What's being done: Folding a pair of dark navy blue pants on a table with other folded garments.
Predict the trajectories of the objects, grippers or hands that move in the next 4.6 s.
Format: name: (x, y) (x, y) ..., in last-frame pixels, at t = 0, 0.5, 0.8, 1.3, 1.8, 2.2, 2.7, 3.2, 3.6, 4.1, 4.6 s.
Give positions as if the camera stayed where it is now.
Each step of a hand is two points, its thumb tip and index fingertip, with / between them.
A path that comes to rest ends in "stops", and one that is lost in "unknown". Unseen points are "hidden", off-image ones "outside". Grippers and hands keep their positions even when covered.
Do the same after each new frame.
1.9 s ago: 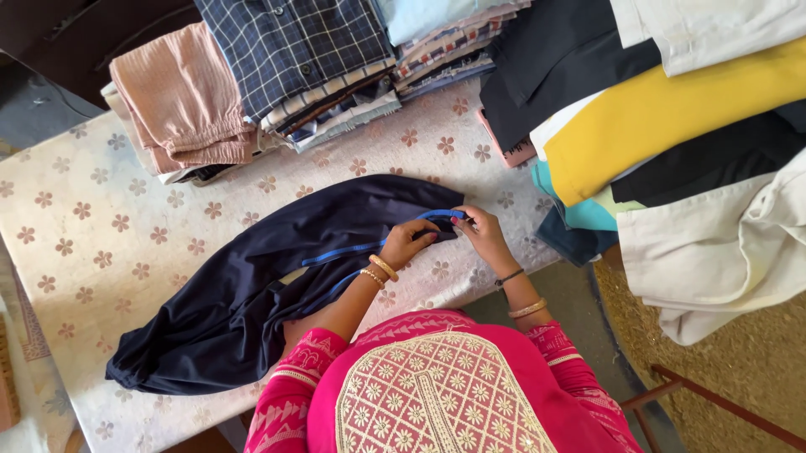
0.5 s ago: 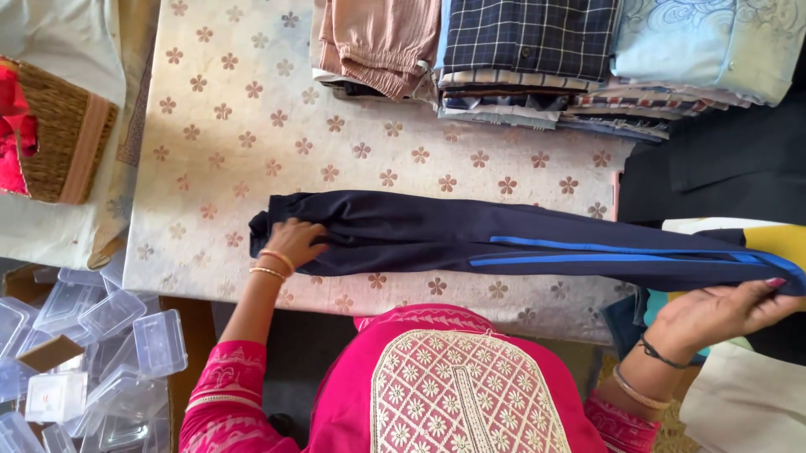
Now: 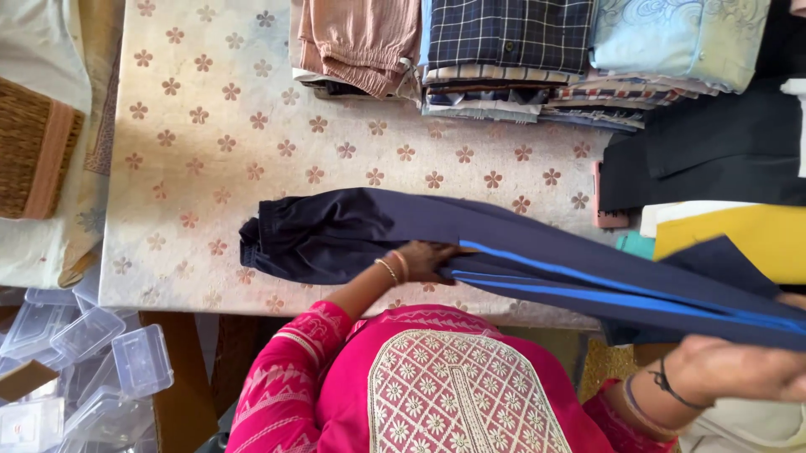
navy track pants with blue stripes: (504, 249) (507, 256) (478, 244) (384, 216) (390, 222) (374, 222) (377, 217) (396, 210) (393, 206) (379, 213) (379, 216)
left hand: (453, 282)/(459, 245) (351, 238)/(337, 222) (303, 241)/(280, 240) (267, 227)/(270, 218) (265, 228)/(267, 208) (267, 233)/(264, 204) (266, 232)/(266, 207) (254, 224)/(263, 213) (245, 228)/(248, 215) (253, 238)/(251, 227) (246, 235)/(249, 225)

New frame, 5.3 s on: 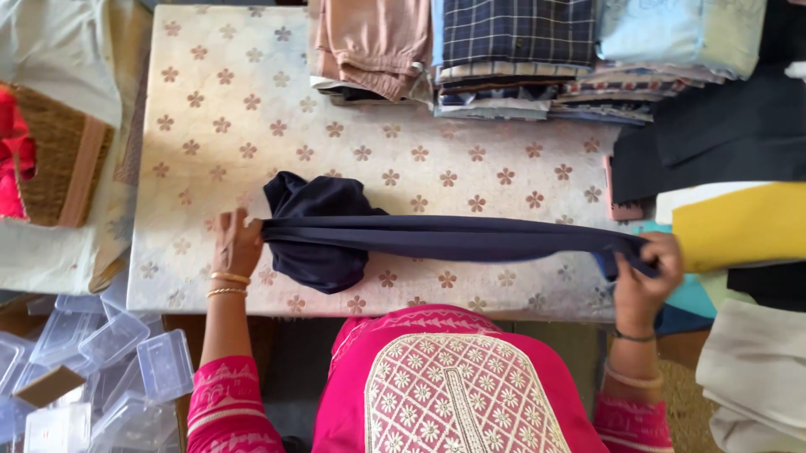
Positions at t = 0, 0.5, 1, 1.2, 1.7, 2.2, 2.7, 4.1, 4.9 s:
navy track pants with blue stripes: (409, 237) (458, 261) (466, 272) (417, 192) (349, 158) (369, 235) (382, 247) (390, 237) (394, 241)
left hand: (259, 235)/(260, 225) (314, 232)/(300, 217) (304, 254)/(313, 235) (236, 162)/(234, 148) (181, 187)/(186, 182) (297, 278)/(304, 272) (326, 303)/(330, 291) (364, 296)/(358, 291) (377, 284)/(368, 273)

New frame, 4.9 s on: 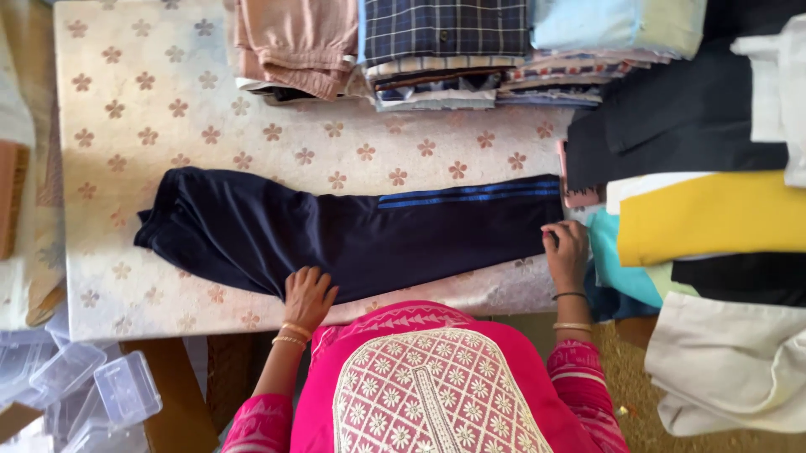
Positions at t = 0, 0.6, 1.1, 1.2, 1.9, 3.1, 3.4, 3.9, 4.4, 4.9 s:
navy track pants with blue stripes: (353, 242) (344, 250) (339, 250) (342, 253) (310, 251) (325, 254) (330, 254) (337, 258) (310, 255) (317, 257)
left hand: (338, 288)/(329, 278) (292, 284)/(285, 265) (186, 199)/(146, 176) (195, 203)/(166, 175) (171, 292)/(159, 282) (189, 217)/(184, 208) (203, 243)/(195, 233) (206, 214)/(179, 220) (202, 282)/(198, 274) (186, 305)/(189, 294)
right hand: (541, 236)/(540, 230) (477, 220)/(491, 197) (410, 237)/(415, 219) (410, 237)/(415, 220) (412, 233)/(416, 219) (410, 232)/(413, 218) (411, 232)/(413, 217) (411, 233)/(414, 219) (413, 231)/(417, 217) (303, 243)/(296, 234)

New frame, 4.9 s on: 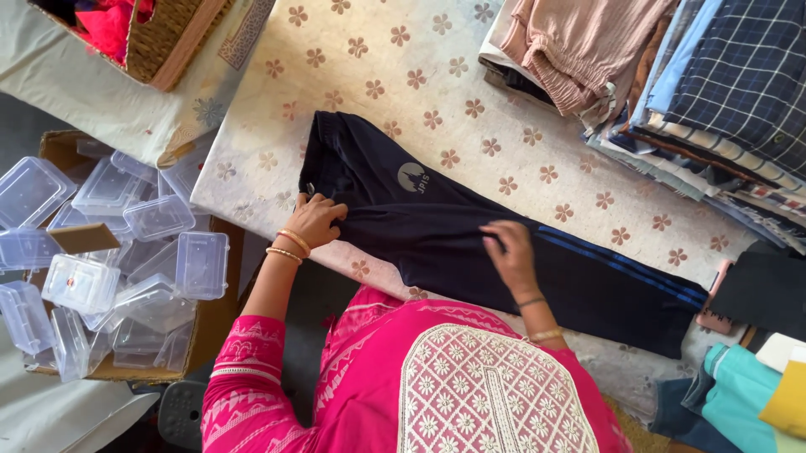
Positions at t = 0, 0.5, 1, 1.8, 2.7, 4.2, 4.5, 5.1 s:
navy track pants with blue stripes: (476, 254) (476, 239) (476, 236) (468, 241) (471, 246) (479, 246) (477, 235) (478, 235)
left hand: (331, 229)/(339, 219) (331, 217)/(342, 203) (333, 189)/(314, 186) (315, 197)/(300, 189) (326, 192)/(302, 183) (302, 162)/(299, 150) (323, 137)/(306, 122) (313, 175)/(308, 152)
right hand: (486, 241)/(485, 230) (392, 242)/(387, 222) (391, 246)/(386, 235) (456, 248)/(455, 223) (475, 195)/(485, 190) (499, 199)/(500, 196) (500, 188)/(508, 184) (538, 237)/(549, 228)

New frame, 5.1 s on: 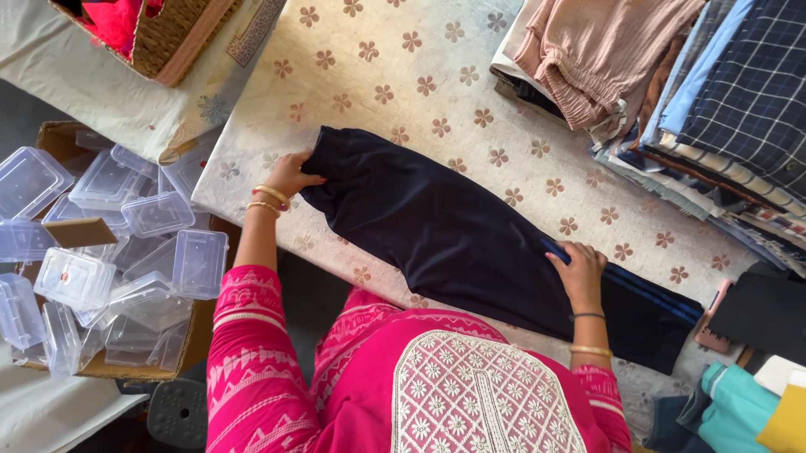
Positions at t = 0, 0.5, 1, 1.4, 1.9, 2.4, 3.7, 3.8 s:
navy track pants with blue stripes: (485, 252) (476, 263) (481, 268) (474, 248) (479, 232) (472, 235) (485, 232) (491, 234)
left hand: (322, 183)/(318, 159) (267, 223)/(284, 217) (327, 196)/(289, 175) (329, 145)/(317, 132) (334, 177)/(310, 167) (282, 215)/(279, 201) (429, 245)/(436, 239) (439, 257)/(450, 251)
right hand: (545, 257)/(556, 247) (532, 367)/(530, 364) (555, 263)/(585, 242) (597, 227)/(604, 223) (505, 268)/(511, 260) (474, 299)/(486, 302) (456, 245)/(465, 240) (458, 246)/(467, 241)

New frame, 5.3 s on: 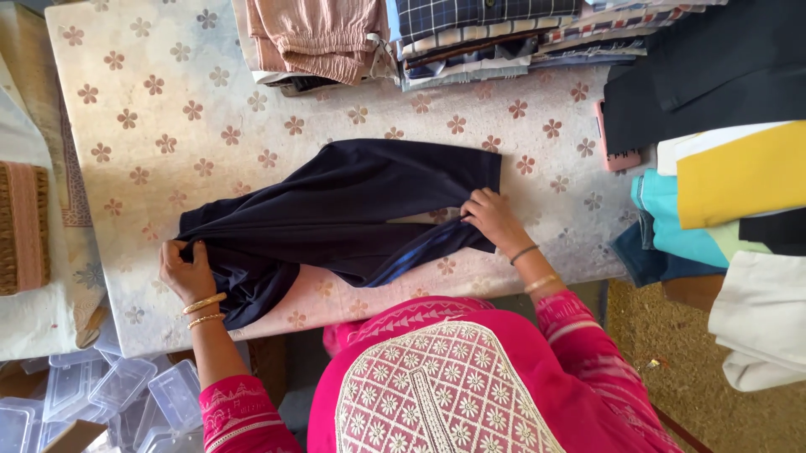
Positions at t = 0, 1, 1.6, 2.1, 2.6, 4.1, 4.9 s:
navy track pants with blue stripes: (340, 214) (342, 225) (341, 220) (339, 220) (337, 220) (353, 189) (416, 218)
left hand: (199, 242)/(188, 251) (199, 245)/(189, 253) (200, 243)/(190, 250) (200, 245)/(189, 255) (219, 260)/(203, 253) (162, 198)/(148, 185) (347, 295)/(349, 282)
right hand: (463, 225)/(467, 217) (465, 257)/(468, 242) (490, 211)/(481, 210) (467, 262)/(469, 247) (520, 209)/(531, 202) (599, 123)/(603, 117) (609, 206)/(619, 212)

